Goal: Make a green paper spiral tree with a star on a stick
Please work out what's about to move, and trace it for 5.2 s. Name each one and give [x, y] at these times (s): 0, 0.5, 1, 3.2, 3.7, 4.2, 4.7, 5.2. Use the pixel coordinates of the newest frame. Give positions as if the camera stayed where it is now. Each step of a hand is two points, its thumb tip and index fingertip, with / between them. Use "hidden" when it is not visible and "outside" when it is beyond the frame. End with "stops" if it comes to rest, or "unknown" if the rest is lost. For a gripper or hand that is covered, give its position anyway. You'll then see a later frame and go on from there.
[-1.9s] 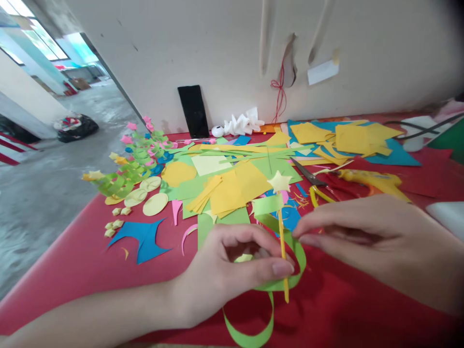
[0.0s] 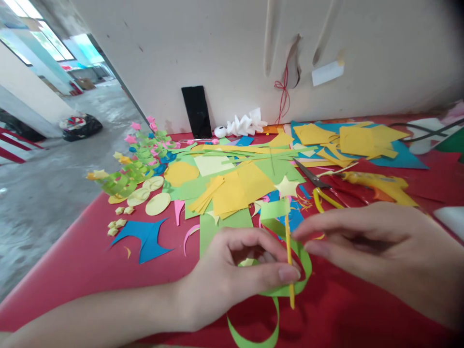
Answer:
right hand: [299, 245]/[293, 242] [315, 226]/[309, 235] [364, 161]/[351, 154] unknown

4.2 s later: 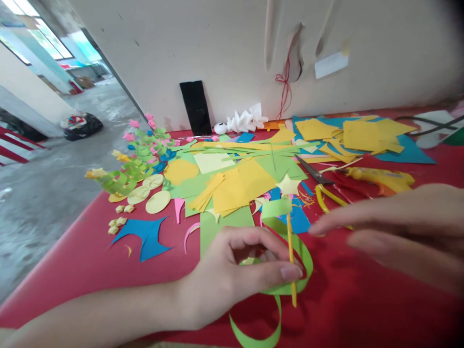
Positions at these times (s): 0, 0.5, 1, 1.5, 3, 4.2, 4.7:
yellow star-topped stick with green paper spiral: [290, 240] [290, 240] [290, 240] [272, 212] [295, 216] [277, 209] [267, 194]
left hand: [303, 273]/[291, 275] [302, 273]/[296, 270] [302, 271]/[296, 278] [285, 236]/[278, 239] [298, 261]/[289, 257] [281, 229]/[280, 232] [273, 217]/[269, 216]
right hand: [333, 236]/[314, 236] [297, 244]/[293, 250] unknown

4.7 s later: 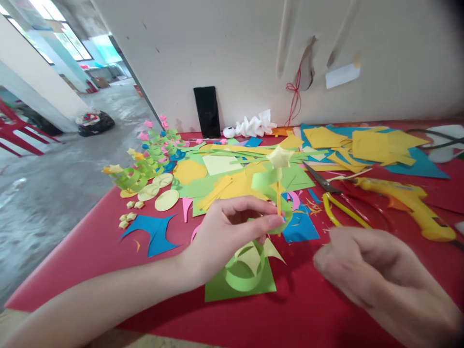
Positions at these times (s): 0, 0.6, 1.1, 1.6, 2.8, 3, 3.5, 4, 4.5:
yellow star-topped stick with green paper spiral: [278, 198] [285, 205] [293, 203] [297, 200] [286, 206] [289, 204] [293, 201] stops
left hand: [284, 220]/[280, 220] [291, 231]/[287, 232] [306, 258]/[281, 240] [276, 232]/[277, 221] [287, 233]/[262, 220] [286, 236]/[262, 223] [284, 225]/[256, 216] [276, 216]/[254, 211] [273, 215]/[254, 212]
right hand: [318, 253]/[359, 279] [288, 246]/[288, 261] [295, 245]/[287, 256] [295, 244]/[289, 252] [294, 252]/[284, 255] [292, 251]/[283, 254] [291, 249]/[289, 259] stops

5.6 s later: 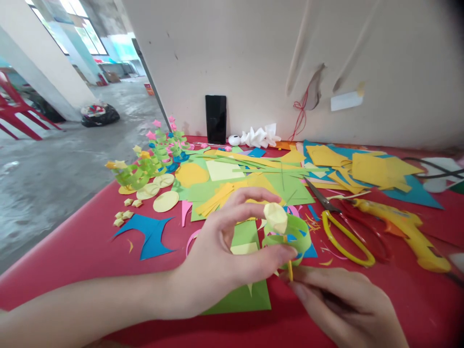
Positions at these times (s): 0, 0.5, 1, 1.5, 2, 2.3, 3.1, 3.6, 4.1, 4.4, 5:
yellow star-topped stick with green paper spiral: [286, 240] [286, 240] [291, 216] [303, 209] [281, 206] [271, 196] [278, 206] [279, 205] [278, 205] [273, 202] [263, 192]
left hand: [297, 253]/[292, 240] [294, 248]/[293, 239] [291, 245]/[275, 195] [277, 231]/[279, 258] [290, 242]/[295, 247] [277, 231]/[279, 234] [286, 239]/[287, 246] [285, 239]/[289, 246] [288, 237]/[291, 244] [280, 232]/[283, 234] [270, 217]/[272, 221]
right hand: [297, 280]/[294, 300] [295, 285]/[294, 304] [294, 274]/[286, 283] [301, 269]/[291, 263] [303, 260]/[292, 265] [341, 222]/[325, 224] [336, 237]/[340, 214] [335, 227]/[346, 207] [341, 250]/[315, 252] [328, 264]/[333, 273] [347, 224]/[355, 221]

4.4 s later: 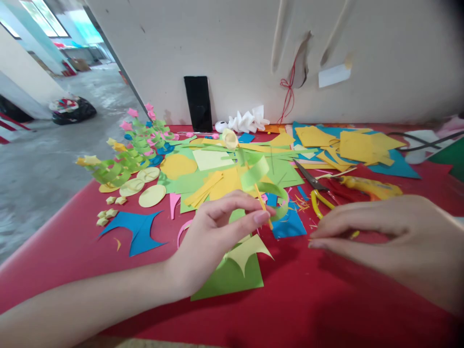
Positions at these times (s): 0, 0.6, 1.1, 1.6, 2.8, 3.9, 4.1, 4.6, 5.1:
yellow star-topped stick with green paper spiral: [257, 185] [248, 175] [252, 179] [253, 180] [256, 182] [256, 183] stops
left hand: [264, 214]/[268, 215] [256, 201]/[258, 204] [259, 207]/[259, 208] [261, 210]/[262, 212] [263, 213]/[264, 214] [264, 214]/[264, 216] [265, 214]/[264, 217] [266, 216]/[266, 218] [264, 218]/[263, 219]
right hand: [314, 239]/[318, 247] [332, 200]/[341, 196] [329, 194]/[330, 180] [337, 179]/[322, 178] [342, 177]/[345, 156] [343, 183]/[341, 145] [343, 189]/[340, 142] [348, 181]/[338, 146] unknown

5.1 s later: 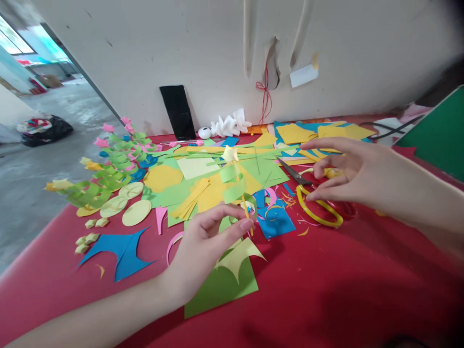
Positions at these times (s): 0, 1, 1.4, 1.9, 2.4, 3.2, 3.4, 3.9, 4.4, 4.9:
yellow star-topped stick with green paper spiral: [240, 189] [252, 196] [269, 206] [262, 217] [261, 228] [260, 229] [262, 228] [260, 226] [257, 225] [269, 205]
left hand: [247, 222]/[247, 223] [259, 229]/[259, 233] [270, 246]/[264, 242] [259, 232]/[253, 204] [263, 232]/[254, 206] [261, 231]/[255, 211] [264, 230]/[257, 212] [260, 230]/[253, 210] [256, 229]/[248, 206] [241, 212]/[252, 208]

